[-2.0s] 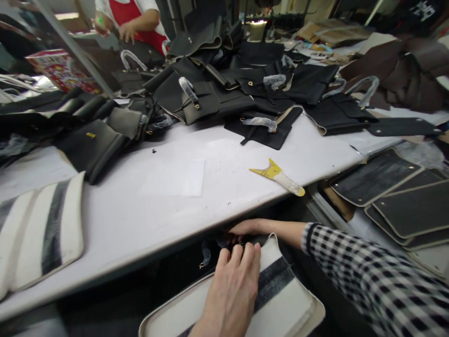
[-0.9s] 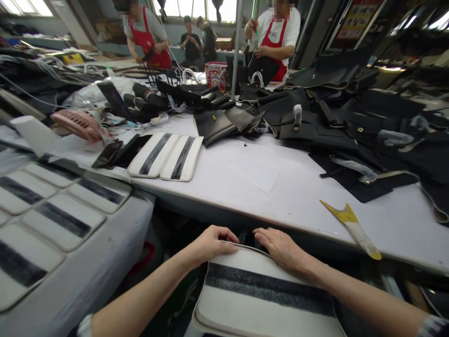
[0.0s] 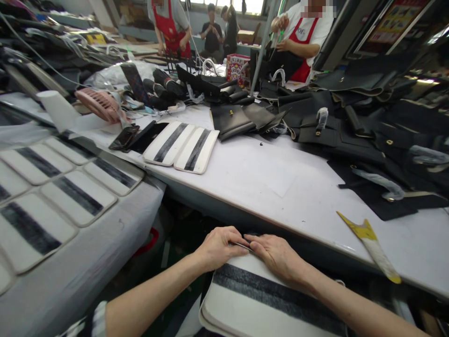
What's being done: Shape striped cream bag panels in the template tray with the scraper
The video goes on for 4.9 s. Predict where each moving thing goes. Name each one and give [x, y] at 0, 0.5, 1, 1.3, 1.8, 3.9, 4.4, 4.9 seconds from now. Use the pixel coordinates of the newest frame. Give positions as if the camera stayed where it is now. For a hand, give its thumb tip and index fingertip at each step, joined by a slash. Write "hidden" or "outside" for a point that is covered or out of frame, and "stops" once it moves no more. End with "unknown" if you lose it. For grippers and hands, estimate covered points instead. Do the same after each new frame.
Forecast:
black bag with striped cream panel: [270, 298] [267, 294] [269, 293] [279, 295] [278, 291] [271, 291] [276, 299] [277, 300]
left hand: [247, 252]/[250, 248] [243, 245]/[241, 245] [244, 251]/[242, 253] [252, 253]/[248, 250] [246, 248]/[244, 250] outside outside outside
right hand: [250, 243]/[243, 240] [248, 247]/[240, 242] [247, 250]/[237, 240] [258, 250]/[246, 240] [312, 269]/[296, 257] outside outside outside

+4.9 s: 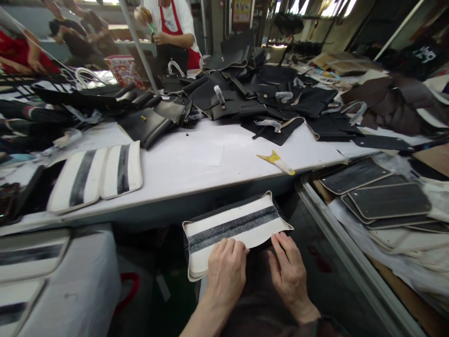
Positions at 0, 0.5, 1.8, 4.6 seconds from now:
black bag with striped cream panel: [235, 229] [232, 228] [237, 223] [252, 220]
yellow scraper with taped handle: [276, 162] [276, 162] [276, 162] [307, 224]
left hand: [242, 251]/[244, 258] [224, 262]/[225, 265] [215, 240]/[227, 219] [285, 222]/[296, 227]
right hand: [271, 253]/[273, 236] [244, 268]/[243, 251] [245, 248]/[239, 240] [308, 222]/[308, 234]

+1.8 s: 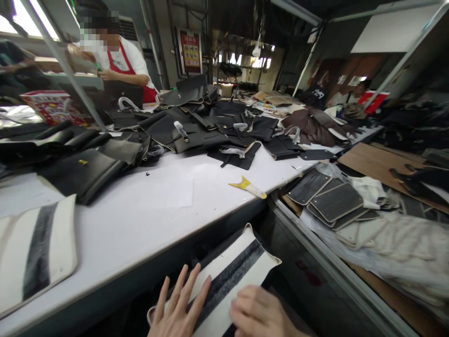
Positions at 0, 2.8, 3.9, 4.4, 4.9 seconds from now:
black bag with striped cream panel: [223, 283] [238, 267] [241, 264] stops
yellow scraper with taped handle: [248, 187] [290, 248] [290, 278] [286, 278] [280, 274]
left hand: [199, 318]/[210, 281] [272, 258]/[283, 258] [271, 258]/[283, 254] [269, 258]/[281, 255] [269, 254]/[272, 253]
right hand: [239, 325]/[230, 315] [291, 247]/[294, 259] [281, 262]/[291, 283] [275, 259]/[286, 285] [271, 255]/[282, 282]

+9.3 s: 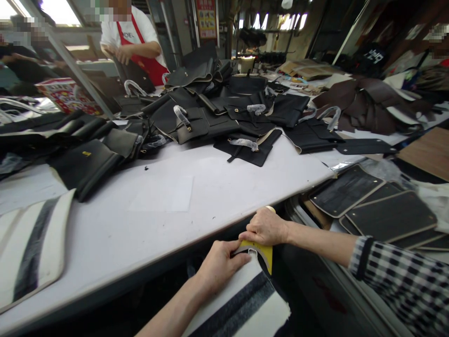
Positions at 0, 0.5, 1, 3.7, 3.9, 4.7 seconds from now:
black bag with striped cream panel: [235, 307] [235, 307] [235, 311] hidden outside outside
yellow scraper with taped handle: [262, 245] [264, 250] [264, 256] outside outside outside
left hand: [248, 257]/[247, 261] [249, 255]/[239, 264] [248, 255]/[239, 268] unknown
right hand: [240, 236]/[255, 234] [241, 234]/[254, 237] [241, 237]/[254, 243] outside/[121, 332] outside/[120, 333] outside/[128, 332]

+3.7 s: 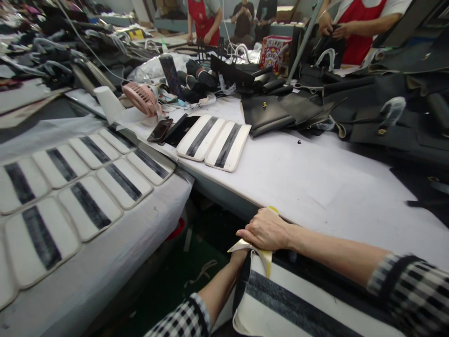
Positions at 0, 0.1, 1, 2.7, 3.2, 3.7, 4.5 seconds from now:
black bag with striped cream panel: hidden [301, 313] [326, 336] hidden hidden hidden [343, 329]
yellow scraper with taped handle: [260, 246] [260, 249] [267, 254] hidden outside outside outside
right hand: [238, 233]/[256, 238] [237, 234]/[255, 238] [241, 245]/[258, 242] unknown

